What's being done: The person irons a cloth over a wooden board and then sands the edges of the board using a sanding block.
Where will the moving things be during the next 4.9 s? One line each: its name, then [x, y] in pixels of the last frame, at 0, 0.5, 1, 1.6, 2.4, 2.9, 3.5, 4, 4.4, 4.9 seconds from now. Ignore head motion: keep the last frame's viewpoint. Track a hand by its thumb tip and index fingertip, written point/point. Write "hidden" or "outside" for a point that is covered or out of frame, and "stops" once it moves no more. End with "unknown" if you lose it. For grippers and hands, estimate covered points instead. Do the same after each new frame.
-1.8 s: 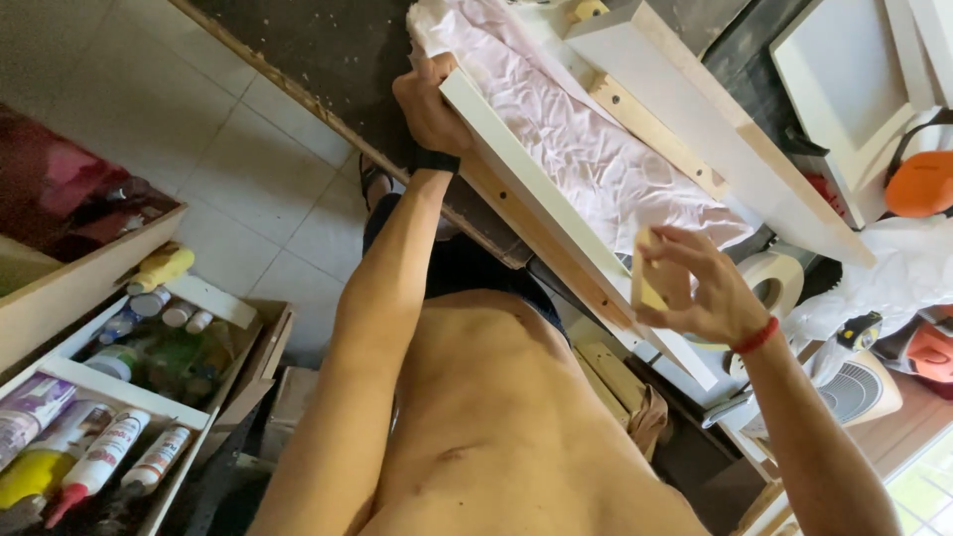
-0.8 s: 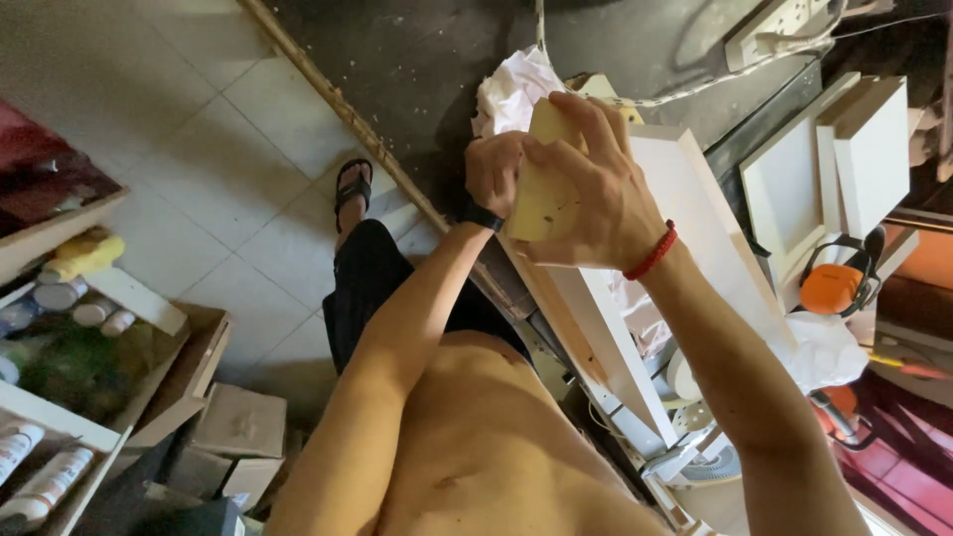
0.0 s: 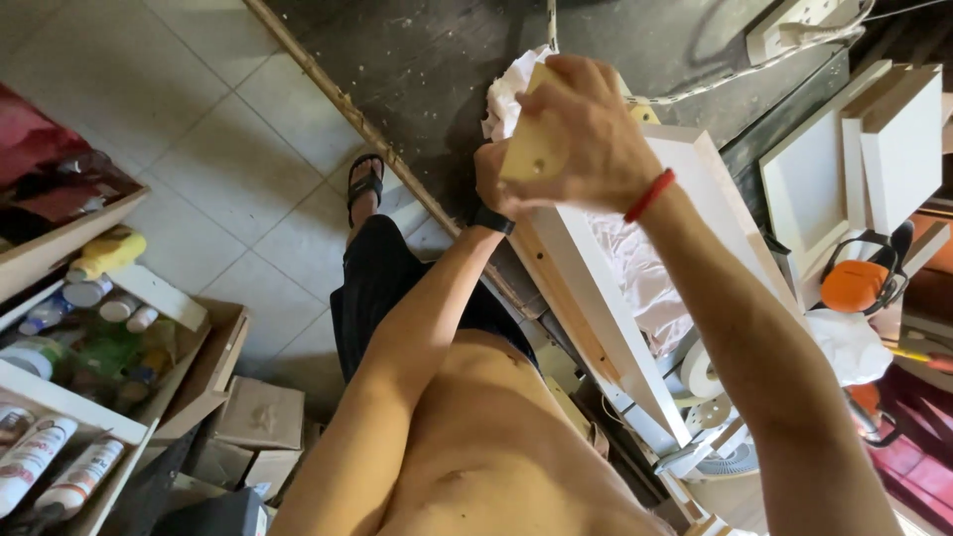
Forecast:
wooden sanding block: [539, 134] [555, 189] [635, 175] [557, 227] [548, 188] [598, 289] [615, 306] [603, 281] [616, 333] [663, 431]
left hand: [533, 159]/[524, 171] [529, 156]/[534, 162] [524, 147]/[517, 179] [528, 150]/[520, 174] [535, 153]/[531, 168] [533, 153]/[520, 173] [538, 153]/[521, 179] [524, 143]/[520, 172] [503, 125]/[509, 165] [470, 144]/[465, 132]
right hand: [510, 191]/[522, 113] [526, 261]/[526, 156] [545, 234]/[617, 140] [522, 251]/[538, 201] [506, 217]/[532, 160] [558, 297]/[586, 268] [568, 324]/[608, 286] [578, 299]/[587, 260] [585, 342]/[593, 324] [626, 432]/[668, 420]

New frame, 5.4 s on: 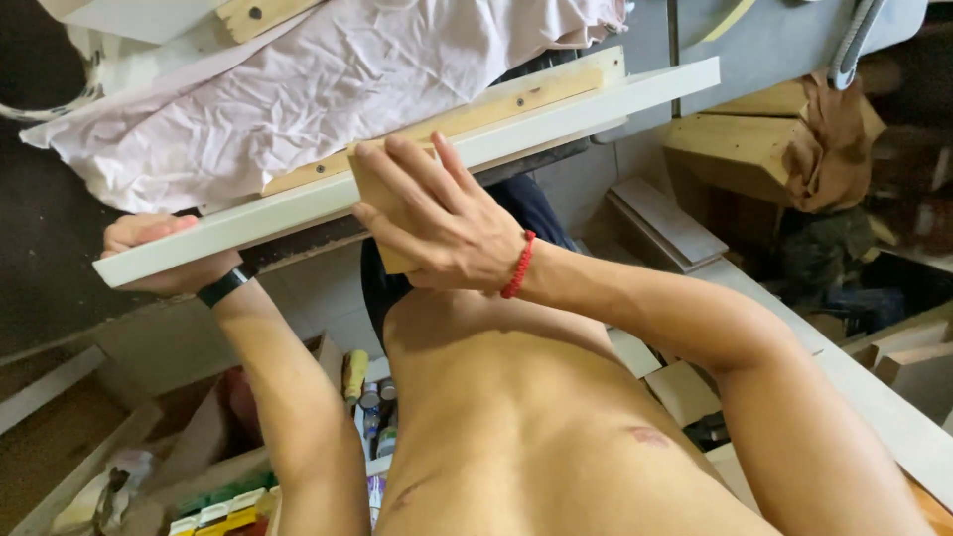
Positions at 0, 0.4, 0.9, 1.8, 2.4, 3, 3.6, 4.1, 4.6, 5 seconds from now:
wooden sanding block: [393, 203] [578, 156] [494, 185] [626, 163] [746, 137] [541, 132] [693, 126] [585, 141] [687, 144] [758, 123]
left hand: [120, 231]/[166, 232] [106, 274]/[168, 247] [100, 282]/[154, 245] [102, 277]/[160, 252] [95, 311]/[81, 262] [420, 177]/[437, 162] [434, 178]/[470, 142] [445, 183]/[474, 153] stops
right hand: [397, 247]/[359, 204] [537, 193]/[556, 148] [467, 212]/[467, 167] [601, 181]/[595, 141] [654, 203]/[771, 92] [500, 163]/[489, 125] [655, 125]/[653, 92] [559, 175]/[532, 137] [657, 161]/[660, 109] [691, 169]/[784, 79]

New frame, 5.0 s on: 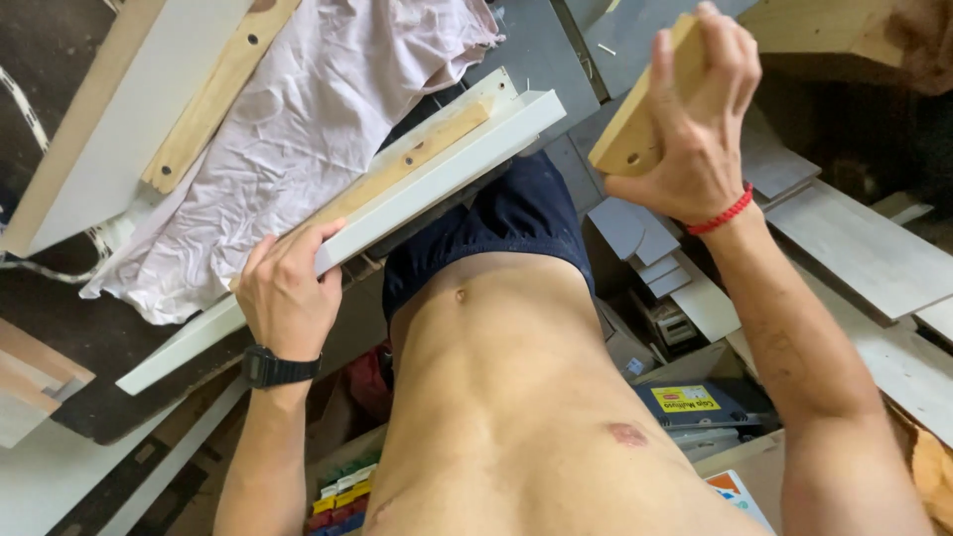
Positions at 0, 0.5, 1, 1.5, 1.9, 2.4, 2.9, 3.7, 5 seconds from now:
wooden sanding block: [652, 98] [564, 107] [612, 65] [555, 67] [573, 91] [609, 64] [425, 158] [128, 399] [186, 334]
left hand: [327, 260]/[340, 230] [442, 164]/[441, 147] [421, 169]/[442, 158] [419, 177]/[442, 160] [424, 174]/[440, 154] [434, 162]/[440, 156] [203, 394]/[132, 391] [178, 327]/[200, 333] [176, 331]/[217, 312]
right hand: [599, 164]/[656, 44] [569, 202]/[541, 42] [641, 117]/outside [561, 148]/[542, 15] [593, 178]/[559, 34] [618, 106]/outside [489, 259]/[407, 97] [167, 436]/[131, 381] [218, 370]/[193, 321]

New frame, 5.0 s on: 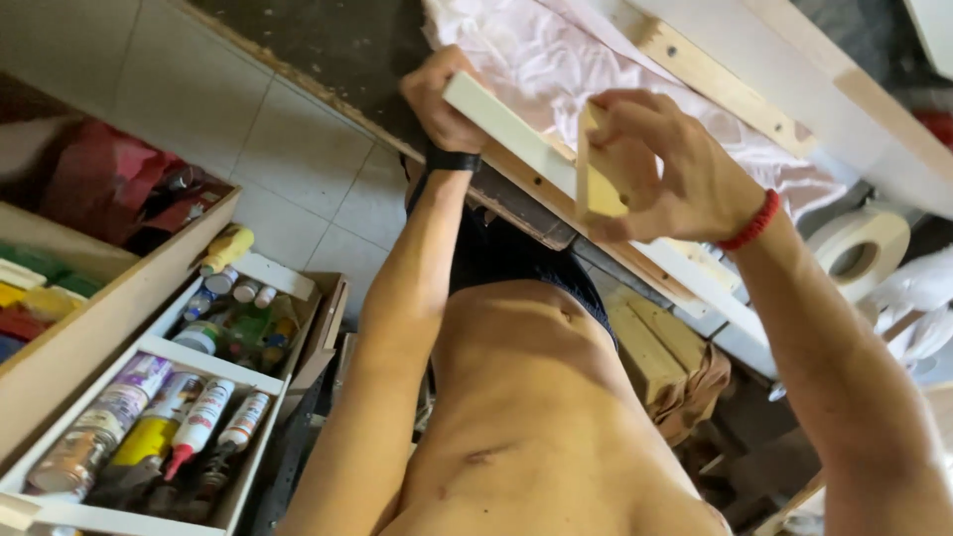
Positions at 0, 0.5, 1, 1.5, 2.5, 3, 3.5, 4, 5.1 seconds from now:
wooden sanding block: [602, 164] [748, 273] [452, 110] [499, 134] [571, 173] [609, 222] [621, 245] [651, 283] [745, 343]
left hand: [477, 72]/[472, 95] [464, 64]/[469, 90] [468, 74]/[471, 96] [444, 59]/[460, 90] [466, 62]/[471, 98] [463, 46]/[473, 80] [485, 54]/[470, 81] [457, 52]/[466, 83] [401, 31]/[421, 48]
right hand: [591, 228]/[594, 153] [729, 345]/[732, 246] [432, 212]/[405, 90] unknown

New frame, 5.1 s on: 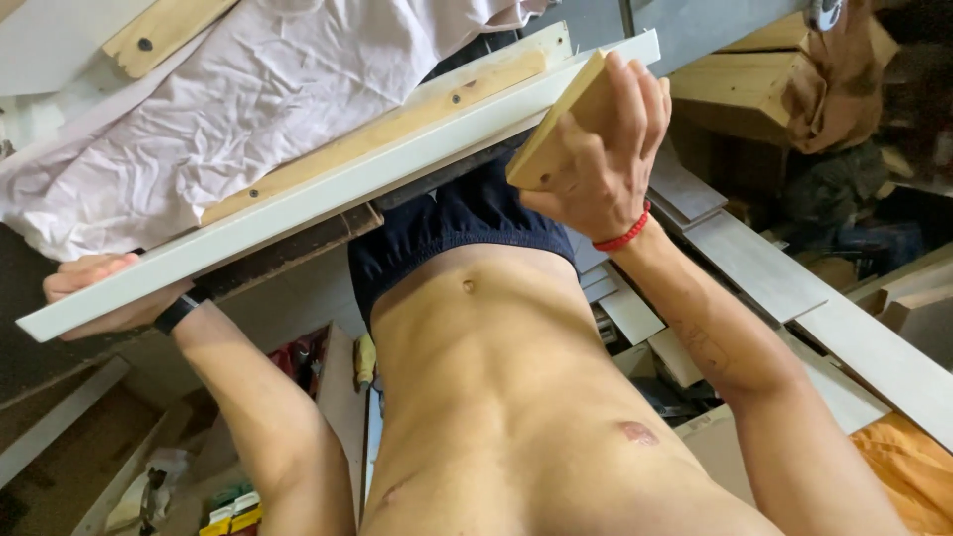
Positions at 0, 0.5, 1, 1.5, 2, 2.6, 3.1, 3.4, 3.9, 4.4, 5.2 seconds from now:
wooden sanding block: [566, 125] [628, 85] [717, 31] outside [157, 335] [22, 379] [8, 362] [81, 305] [342, 176] [421, 144] [622, 77]
left hand: [56, 308]/[99, 280] [43, 313]/[89, 286] [59, 333]/[98, 292] [72, 299]/[118, 269] [88, 278]/[144, 274] [103, 288]/[149, 293] [148, 252]/[165, 266] [105, 271]/[148, 262] [102, 301]/[162, 255] [69, 318]/[122, 278] [109, 345]/[132, 285]
right hand: [505, 198]/[551, 125] [570, 129]/[633, 73] [746, 91]/outside [674, 31]/outside [216, 413]/[153, 305] [93, 441]/[9, 362] [78, 419]/[4, 349] [118, 356]/[89, 287] [381, 248]/[332, 173] [449, 222]/[411, 142] [624, 148]/[619, 60]

